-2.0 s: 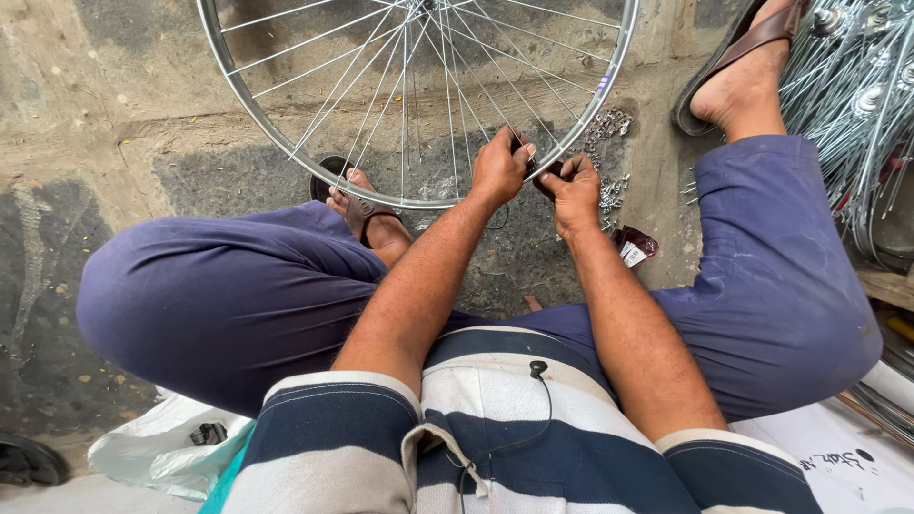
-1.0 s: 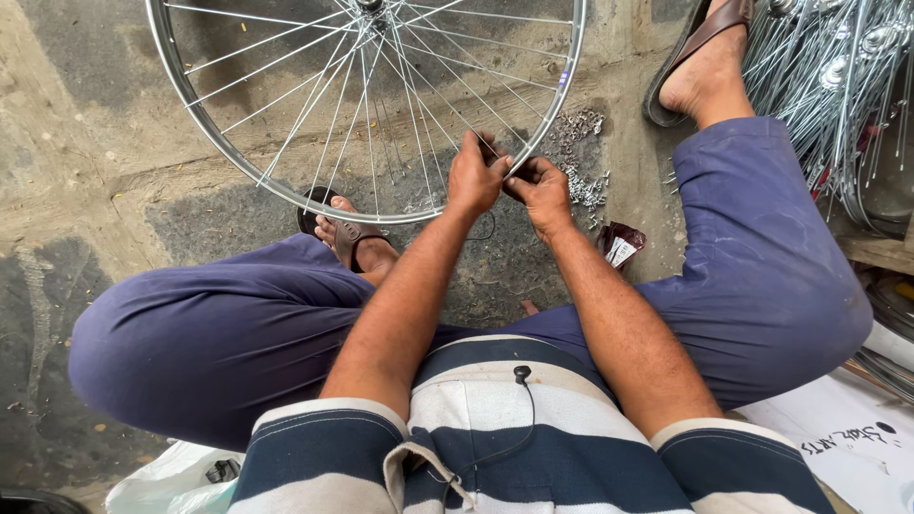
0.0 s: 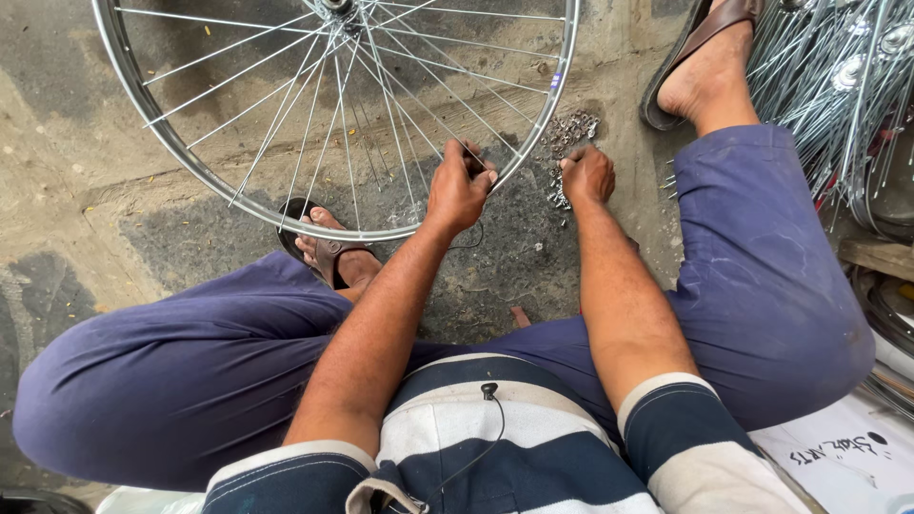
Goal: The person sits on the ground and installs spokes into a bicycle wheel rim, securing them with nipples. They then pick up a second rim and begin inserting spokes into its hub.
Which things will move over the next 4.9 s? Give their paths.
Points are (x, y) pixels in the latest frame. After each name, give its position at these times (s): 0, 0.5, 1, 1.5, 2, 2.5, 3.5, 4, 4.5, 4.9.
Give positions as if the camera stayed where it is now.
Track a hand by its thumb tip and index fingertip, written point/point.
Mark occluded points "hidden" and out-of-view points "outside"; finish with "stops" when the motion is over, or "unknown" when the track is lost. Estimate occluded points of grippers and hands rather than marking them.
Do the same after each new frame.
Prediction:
silver spoked bicycle wheel: (338, 11) (356, 29) (349, 28) (343, 25) (343, 3) (345, 14) (355, 2) (355, 3) (349, 2) (339, 7)
left hand: (496, 172)/(477, 153) (497, 169)/(476, 151) (496, 166)/(477, 149) (492, 169)/(473, 148) (492, 165)/(474, 146) (493, 167)/(474, 147) (506, 161)/(503, 154) (506, 162)/(503, 158) (494, 164)/(485, 146) (500, 161)/(482, 149)
right hand: (565, 165)/(570, 163) (619, 145)/(620, 135) (590, 164)/(591, 154) (566, 175)/(563, 177) (543, 192)/(551, 186) (543, 190)/(547, 187) (525, 159)/(533, 158) (513, 166)/(517, 159) (531, 154)/(533, 144) (536, 149)/(540, 145)

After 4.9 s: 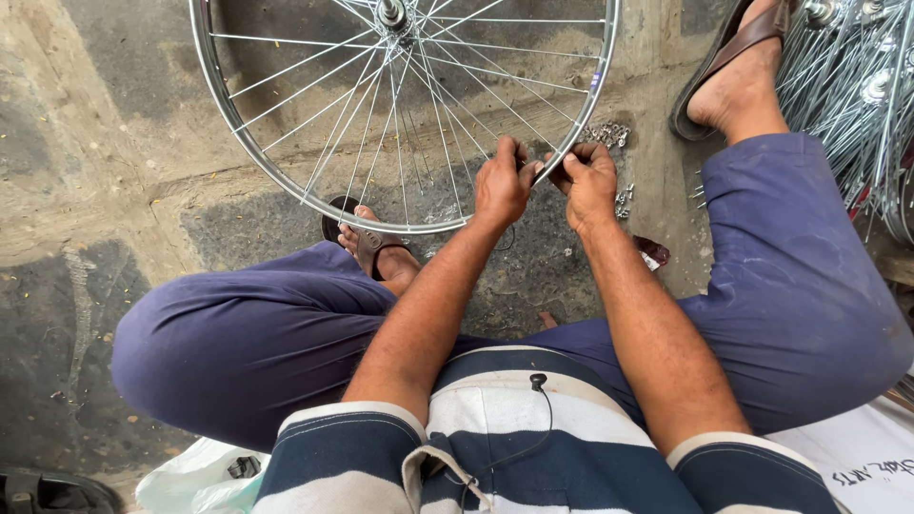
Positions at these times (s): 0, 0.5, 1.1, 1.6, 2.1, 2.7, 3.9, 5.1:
small dark spoke nipple tool: hidden hidden hidden (551, 183) (547, 181) (546, 181) (540, 181) (561, 167)
left hand: (535, 165)/(518, 153) (480, 150)/(489, 107) (512, 163)/(504, 158) (520, 164)/(510, 153) (526, 168)/(513, 150) (525, 169)/(514, 144) (521, 168)/(502, 153) (442, 81)/(435, 70)
right hand: (570, 154)/(574, 150) (569, 145)/(573, 140) (547, 176)/(550, 168) (526, 184)/(551, 177) (530, 177)/(535, 172) (530, 183)/(531, 173) (524, 181)/(528, 180) (536, 158)/(548, 167)

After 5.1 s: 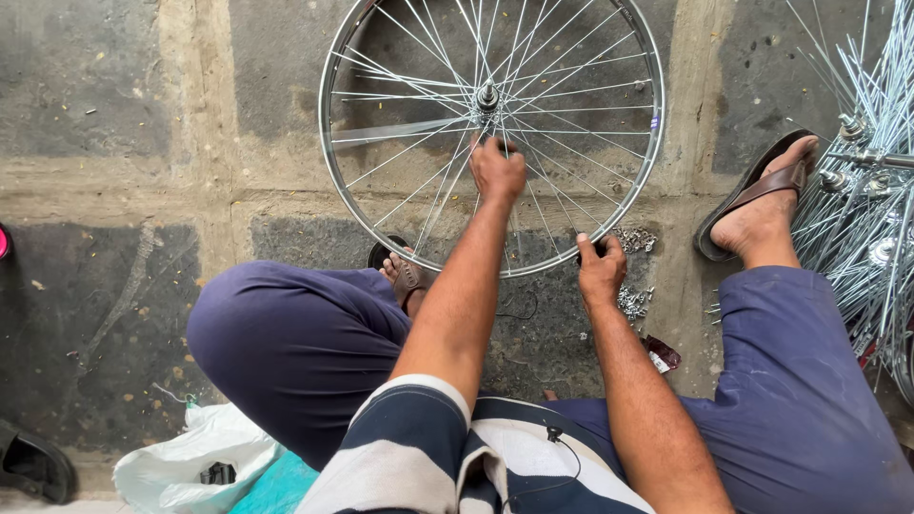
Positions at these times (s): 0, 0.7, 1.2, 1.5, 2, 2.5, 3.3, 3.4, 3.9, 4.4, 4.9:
small dark spoke nipple tool: (600, 248) (614, 231) (613, 231) (621, 235) hidden hidden hidden hidden hidden hidden hidden
left hand: (514, 159)/(511, 149) (465, 210)/(462, 207) (543, 216)/(541, 213) (558, 248)/(546, 240) (564, 246)/(557, 241) (564, 241)/(557, 235) (572, 245)/(575, 236) (574, 245)/(577, 235) (567, 242)/(569, 236) (570, 243)/(572, 236) (576, 241)/(577, 234)
right hand: (579, 236)/(588, 247) (591, 227)/(609, 229) (590, 227)/(609, 225) (602, 226)/(609, 224) (618, 277)/(617, 270) (609, 276)/(612, 278) (596, 238)/(604, 233) (588, 237)/(596, 233) (630, 271)/(644, 268) (619, 297)/(625, 294) (661, 248)/(658, 241)

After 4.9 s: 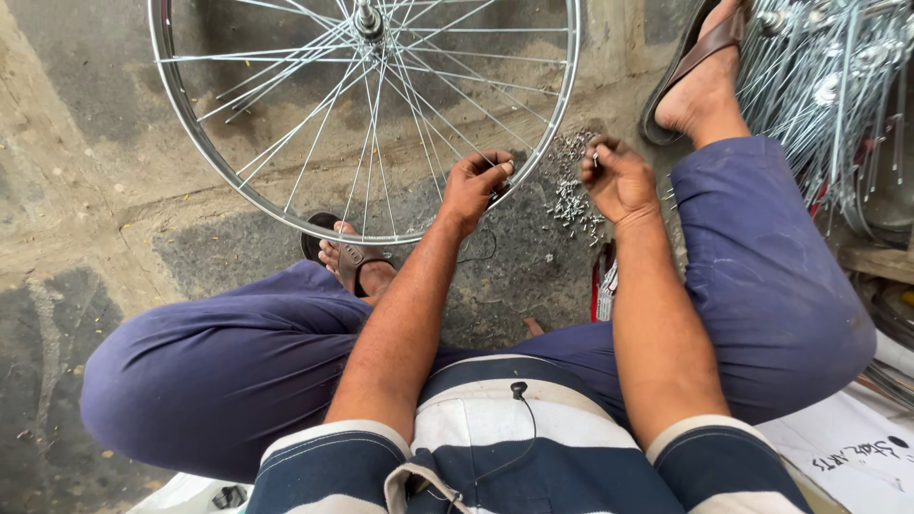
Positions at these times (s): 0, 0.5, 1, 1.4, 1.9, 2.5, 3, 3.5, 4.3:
small silver spoke nipple: (596, 160) (541, 154) (511, 169) (516, 171) hidden hidden hidden hidden hidden
left hand: (510, 169)/(510, 159) (511, 167)/(510, 159) (507, 169)/(507, 159) (507, 167)/(508, 162) (505, 160)/(492, 161) (503, 165)/(489, 162) (504, 180)/(482, 156) stops
right hand: (603, 151)/(598, 144) (548, 152)/(544, 145) (516, 170)/(514, 161) (521, 173)/(525, 162) (516, 188)/(534, 176) (513, 185)/(525, 180) (574, 177)/(579, 173) (572, 167)/(577, 160) (514, 193)/(512, 190)

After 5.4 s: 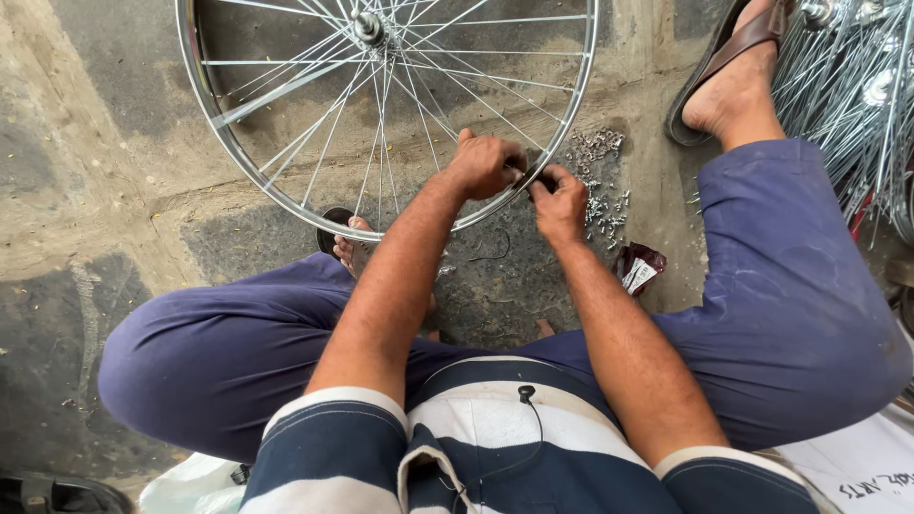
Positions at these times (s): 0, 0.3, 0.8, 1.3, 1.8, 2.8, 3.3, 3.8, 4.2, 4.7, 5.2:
silver spoked bicycle wheel: (374, 36) (370, 29) (372, 28) (371, 27) (372, 27) (408, 61) (410, 53) (397, 48) (393, 50) (391, 28) (395, 8)
left hand: (515, 174)/(517, 173) (531, 165)/(514, 167) (534, 168)/(518, 168) (529, 166)/(518, 163) (531, 168)/(519, 164) (543, 202)/(542, 190) (527, 195)/(532, 189) (526, 197)/(525, 190) (529, 205)/(530, 192) (507, 192)/(479, 177) (520, 169)/(498, 177)
right hand: (532, 181)/(531, 174) (530, 176)/(531, 168) (537, 177)/(533, 167) (536, 176)/(535, 164) (536, 178)/(536, 164) (551, 207)/(548, 194) (557, 206)/(556, 192) (564, 196)/(556, 189) (543, 207)/(547, 199) (544, 197)/(548, 186) (529, 198)/(530, 192)

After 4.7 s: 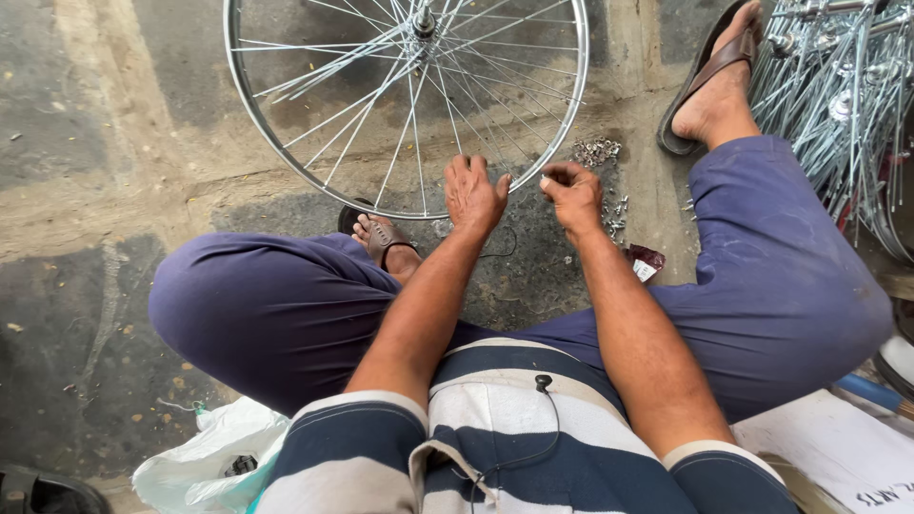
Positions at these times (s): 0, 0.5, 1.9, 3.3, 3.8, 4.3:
silver spoked bicycle wheel: (418, 36) (421, 27) (410, 51) (405, 39) stops
left hand: (509, 178)/(485, 166) (520, 161)/(500, 171) (515, 159)/(504, 157) stops
right hand: (541, 185)/(544, 175) (527, 193)/(529, 188) (527, 182)/(542, 177) (526, 130)/(539, 138) (525, 148)/(533, 152) (524, 151)/(536, 150)

